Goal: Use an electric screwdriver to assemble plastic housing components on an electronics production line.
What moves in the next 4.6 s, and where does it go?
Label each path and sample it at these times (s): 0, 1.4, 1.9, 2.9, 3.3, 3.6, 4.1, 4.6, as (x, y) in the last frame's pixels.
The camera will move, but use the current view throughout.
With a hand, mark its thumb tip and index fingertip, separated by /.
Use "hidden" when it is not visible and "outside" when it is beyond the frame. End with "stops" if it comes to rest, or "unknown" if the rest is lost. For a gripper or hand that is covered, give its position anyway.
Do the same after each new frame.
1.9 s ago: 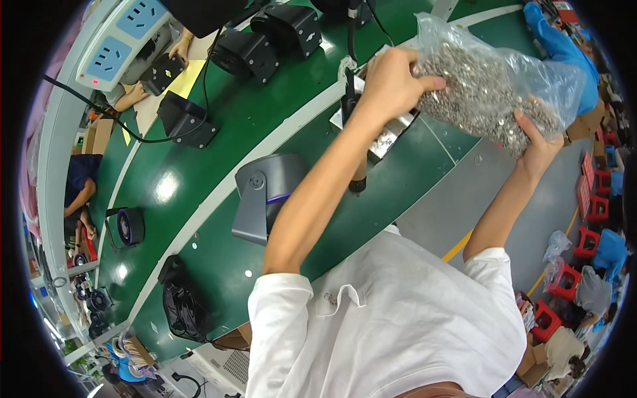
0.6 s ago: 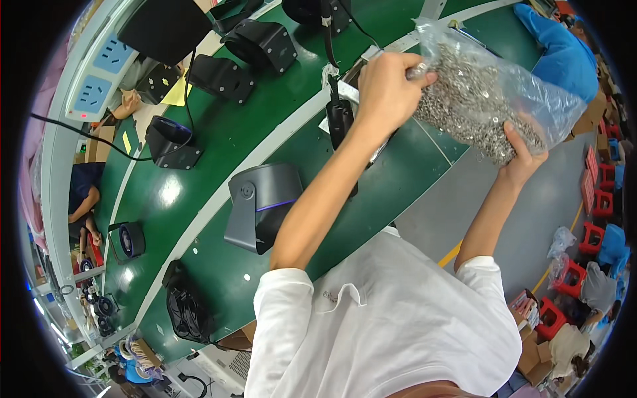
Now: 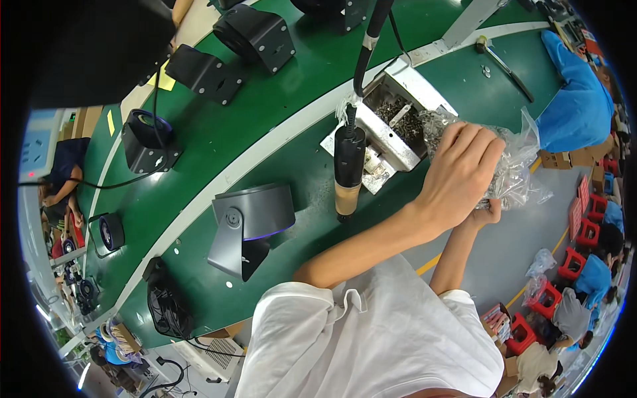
clear plastic bag of screws: (493, 159) (417, 142) (451, 149) (464, 92) (466, 53) (448, 44) stops
black electric screwdriver with taped grip: (348, 164) (348, 164) (348, 164) (348, 164) (348, 164) (348, 164) (348, 164) (370, 167)
gray fan with purple ring and stand: (149, 141) (149, 141) (149, 141) (149, 141) (149, 141) (149, 141) (124, 180) (121, 190)
left hand: (485, 164)/(497, 145) (496, 139)/(494, 136) (441, 147)/(434, 116) (539, 120)/(535, 114) (276, 342)/(284, 334) (116, 230)/(103, 218) (125, 181)/(110, 160) (120, 182)/(103, 180)
right hand: (488, 195)/(494, 167) (506, 177)/(533, 146) (470, 132)/(477, 120) (508, 71)/(519, 66) (492, 32)/(497, 33) (510, 123)/(515, 117) (389, 176)/(423, 153) (375, 162)/(408, 142)

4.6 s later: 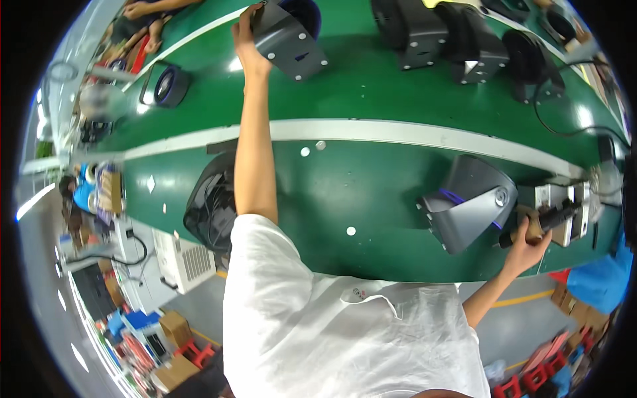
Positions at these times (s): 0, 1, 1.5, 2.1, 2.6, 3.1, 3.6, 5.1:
black electric screwdriver with taped grip: (542, 223) (543, 231) (543, 229) (544, 231) (544, 231) (545, 230) (542, 251) (543, 259)
gray fan with purple ring and stand: (289, 36) (280, 176) (292, 176) (300, 177) stops
gray fan with purple ring and stand: (410, 30) (410, 30) (410, 30) (410, 30) (359, 24) (340, 14) (158, 157) (178, 177)
left hand: (275, 29)/(255, 11) (275, 183)/(250, 161) (289, 195)/(255, 167) (277, 114)/(287, 54) (343, 8)/outside outside (139, 170)/(121, 155) (146, 201)/(120, 199)
right hand: (525, 216)/(546, 218) (524, 221)/(540, 221) (524, 218)/(540, 216) (524, 219)/(540, 218) (525, 223)/(543, 224) (529, 220)/(545, 221) (538, 245)/(553, 236) (530, 242)/(551, 243)

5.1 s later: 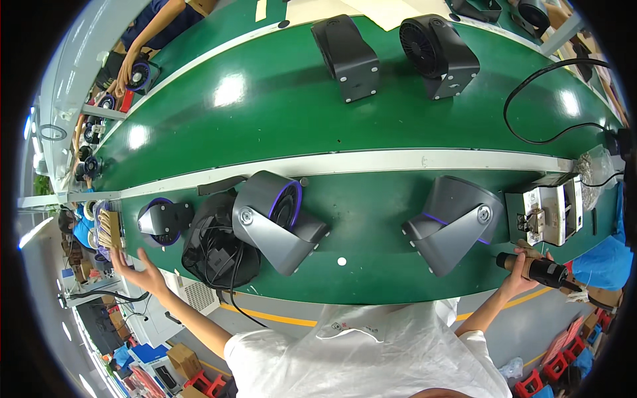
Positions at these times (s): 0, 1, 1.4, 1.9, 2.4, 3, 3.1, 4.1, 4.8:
black electric screwdriver with taped grip: (538, 270) (539, 267) (541, 263) (540, 252) (543, 263) (536, 270) (535, 271) (533, 263) (538, 272)
gray fan with purple ring and stand: (346, 57) (344, 58) (300, 61) (135, 308) (179, 272) (175, 265) stops
gray fan with purple ring and stand: (439, 55) (439, 55) (439, 55) (439, 55) (439, 55) (439, 55) (439, 55) (439, 55) (356, 61)
left hand: (139, 242)/(114, 241) (323, 53)/(324, 24) (236, 79)/(215, 53) (129, 315)/(116, 318) (165, 270)/(155, 274) (169, 269)/(148, 267) (170, 270)/(147, 267) (325, 59)/(341, 29) (341, 54)/(353, 25)

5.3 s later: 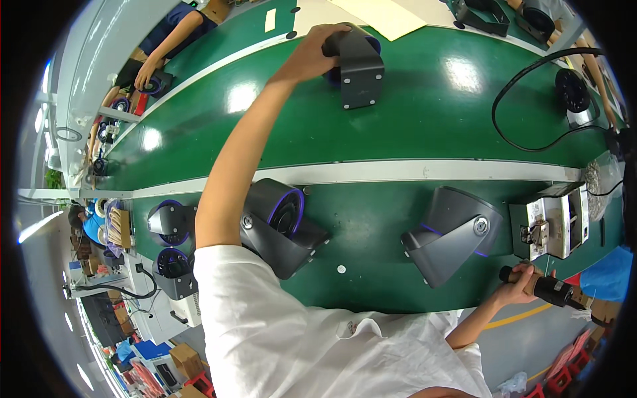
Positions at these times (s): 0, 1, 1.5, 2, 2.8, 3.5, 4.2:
black electric screwdriver with taped grip: (541, 286) (543, 284) (545, 286) (542, 294) (575, 237) (479, 358) (467, 362)
gray fan with purple ring and stand: (354, 66) (326, 70) (313, 70) (265, 100) (384, 310) (399, 303) (400, 303)
left hand: (343, 57)/(348, 28) (316, 68)/(315, 39) (299, 67)/(299, 39) (196, 117)/(193, 87) (368, 309)/(381, 300) (392, 305)/(411, 294) (395, 300)/(414, 286)
right hand: (532, 266)/(554, 267) (533, 263)/(553, 264) (533, 263)/(554, 265) (526, 268)/(546, 268) (561, 219)/(578, 220) (458, 354)/(524, 303) (427, 339)/(481, 312)

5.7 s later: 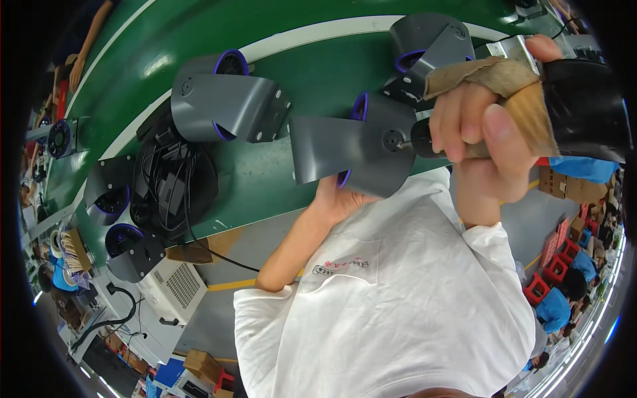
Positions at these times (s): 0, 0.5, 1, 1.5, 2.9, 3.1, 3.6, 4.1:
black electric screwdriver with taped grip: (542, 114) (524, 106) (585, 169) (520, 124) (583, 90) (571, 84) (559, 78) (565, 84)
gray fan with purple ring and stand: (430, 52) (430, 52) (430, 52) (430, 52) (417, 64) stops
gray fan with purple ring and stand: (358, 145) (359, 142) (340, 188) outside outside stops
left hand: (335, 138)/(380, 142) (338, 138)/(377, 142) (316, 153)/(338, 159) outside (380, 67)/(416, 28) (372, 75)/(399, 23) (342, 55)/(359, 15) (361, 72)/(363, 8)
right hand: (513, 123)/(534, 24) (454, 110)/(486, 26) (571, 164)/(586, 120) (499, 106)/(518, 102) (578, 72)/(583, 73) (556, 66)/(565, 68) (546, 65)/(553, 65) (557, 69)/(565, 70)

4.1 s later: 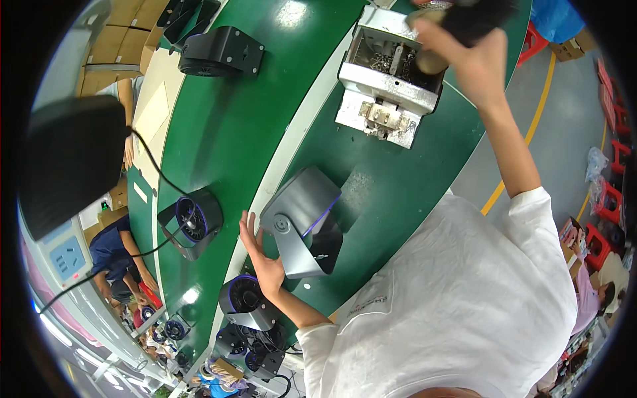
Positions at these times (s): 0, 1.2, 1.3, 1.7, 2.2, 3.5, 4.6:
black electric screwdriver with taped grip: (463, 28) (373, 138) (334, 171) (247, 272) (249, 259) (475, 13) outside
gray fan with purple ring and stand: (304, 219) (309, 215) (309, 216) (313, 217) (316, 215) (321, 195) (300, 235)
left hand: (288, 242)/(241, 219) (314, 210)/(290, 196) (315, 211)/(290, 197) (316, 210)/(293, 196) (314, 206)/(290, 193) (316, 200)/(360, 192) (299, 226)/(334, 213)
right hand: (427, 25)/outside (335, 131)/(342, 82) (293, 168)/(289, 104) (189, 279)/(166, 213) (211, 260)/(197, 192) (441, 2)/outside (447, 10)/outside

